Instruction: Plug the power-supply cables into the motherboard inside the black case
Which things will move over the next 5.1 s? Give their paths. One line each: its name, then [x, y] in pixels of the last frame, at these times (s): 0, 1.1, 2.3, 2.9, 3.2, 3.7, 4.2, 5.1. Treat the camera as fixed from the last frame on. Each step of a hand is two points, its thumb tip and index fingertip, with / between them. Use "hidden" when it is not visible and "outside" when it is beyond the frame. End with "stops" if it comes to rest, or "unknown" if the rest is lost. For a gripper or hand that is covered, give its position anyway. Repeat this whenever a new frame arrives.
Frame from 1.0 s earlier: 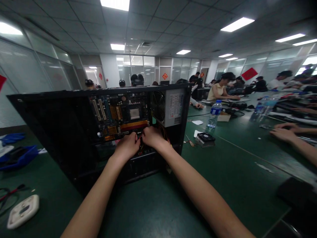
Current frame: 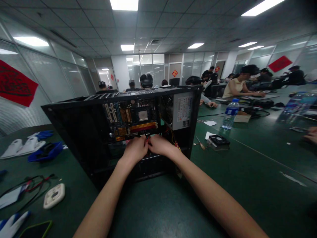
multicolored power cable bundle with black connector: [148, 143] [151, 148] [155, 145] [149, 145] [145, 135] [144, 134] [166, 128] [164, 133]
left hand: [146, 143]/[145, 144] [150, 147]/[148, 151] [152, 144]/[153, 147] [143, 134]/[146, 138] [138, 149]/[144, 126] [141, 132]/[139, 131] [156, 132]/[153, 123] [153, 128]/[149, 121]
right hand: [149, 145]/[149, 147] [153, 149]/[156, 148] [153, 126]/[146, 129] [165, 113]/[164, 115] [166, 116]/[167, 117] [155, 136]/[153, 141] [165, 120]/[165, 133] [159, 128]/[159, 134]

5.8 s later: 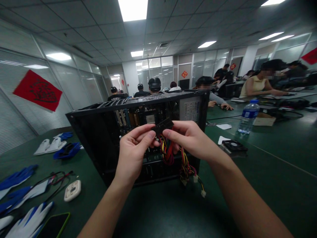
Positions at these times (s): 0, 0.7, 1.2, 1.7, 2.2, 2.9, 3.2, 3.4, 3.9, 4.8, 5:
multicolored power cable bundle with black connector: [166, 139] [162, 139] [162, 138] [164, 138] [162, 137] [163, 137] [161, 138] [161, 139] [160, 139] [154, 143] [154, 142]
left hand: [156, 133]/[154, 126] [152, 131]/[151, 126] [151, 132]/[149, 127] [152, 130]/[151, 124] [152, 132]/[154, 136] [153, 134]/[159, 130] [153, 134]/[158, 131] [152, 134]/[157, 134] [154, 136]/[157, 129] [146, 137]/[154, 120] [145, 136]/[153, 121]
right hand: [162, 134]/[163, 140] [159, 136]/[160, 142] [156, 136]/[159, 142] [159, 134]/[159, 141] [158, 133]/[161, 140] [161, 132]/[160, 138] [159, 133]/[158, 139] [158, 134]/[159, 140] [160, 134]/[159, 143] [154, 136]/[149, 143] [152, 136]/[146, 141]

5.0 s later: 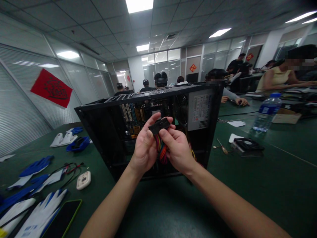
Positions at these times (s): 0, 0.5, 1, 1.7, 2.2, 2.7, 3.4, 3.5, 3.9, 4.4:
multicolored power cable bundle with black connector: [160, 137] [162, 135] [162, 135] [161, 135] [156, 144] [163, 142] [170, 155] [171, 157] stops
left hand: [152, 130]/[160, 115] [155, 129]/[158, 116] [158, 131]/[158, 117] [155, 138]/[162, 116] [150, 154]/[167, 131] [161, 156]/[170, 128] [175, 172]/[179, 139] [177, 175]/[178, 142] [180, 181]/[179, 142] [182, 181]/[179, 140]
right hand: [159, 131]/[152, 136] [158, 126]/[154, 129] [159, 129]/[153, 129] [156, 137]/[151, 132] [151, 153]/[144, 145] [161, 153]/[154, 153] [172, 164]/[154, 158] [173, 161]/[156, 159] [174, 161]/[162, 159] [181, 177]/[169, 164]

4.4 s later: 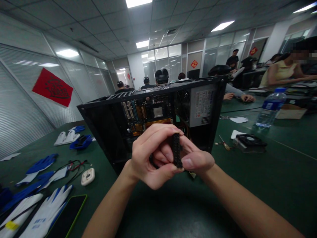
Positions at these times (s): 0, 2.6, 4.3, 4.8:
multicolored power cable bundle with black connector: [176, 151] [158, 133] [156, 132] [160, 137]
left hand: [185, 175]/[182, 135] [142, 123]/[162, 129] unknown
right hand: [185, 170]/[172, 159] [155, 127]/[151, 134] [149, 134]/[151, 139] [168, 127]/[164, 122]

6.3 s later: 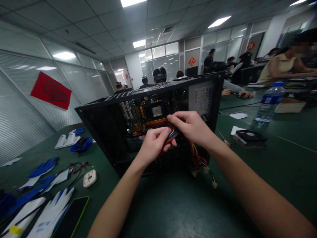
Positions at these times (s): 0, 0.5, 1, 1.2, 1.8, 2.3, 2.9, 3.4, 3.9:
multicolored power cable bundle with black connector: [171, 133] [171, 132] [166, 130] [163, 129] [163, 132] [165, 132] [163, 140] stops
left hand: [172, 128]/[175, 145] [171, 129]/[170, 145] [164, 126]/[166, 138] [161, 125]/[163, 138] [159, 128]/[158, 137] [159, 129]/[158, 135] [158, 137]/[156, 142] [157, 135]/[155, 140] [158, 135]/[156, 139]
right hand: [166, 117]/[170, 128] [166, 118]/[170, 129] [162, 122]/[165, 128] [161, 126]/[163, 127] [159, 122]/[161, 127] [160, 123]/[160, 126] [163, 132]/[167, 135] stops

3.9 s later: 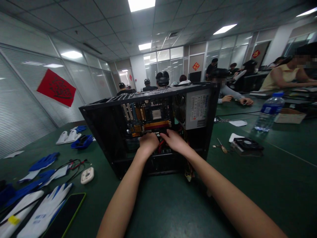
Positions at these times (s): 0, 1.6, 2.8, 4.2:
right hand: [161, 133]/[164, 138] [159, 133]/[156, 135] [165, 134]/[167, 137] [162, 140]/[163, 144]

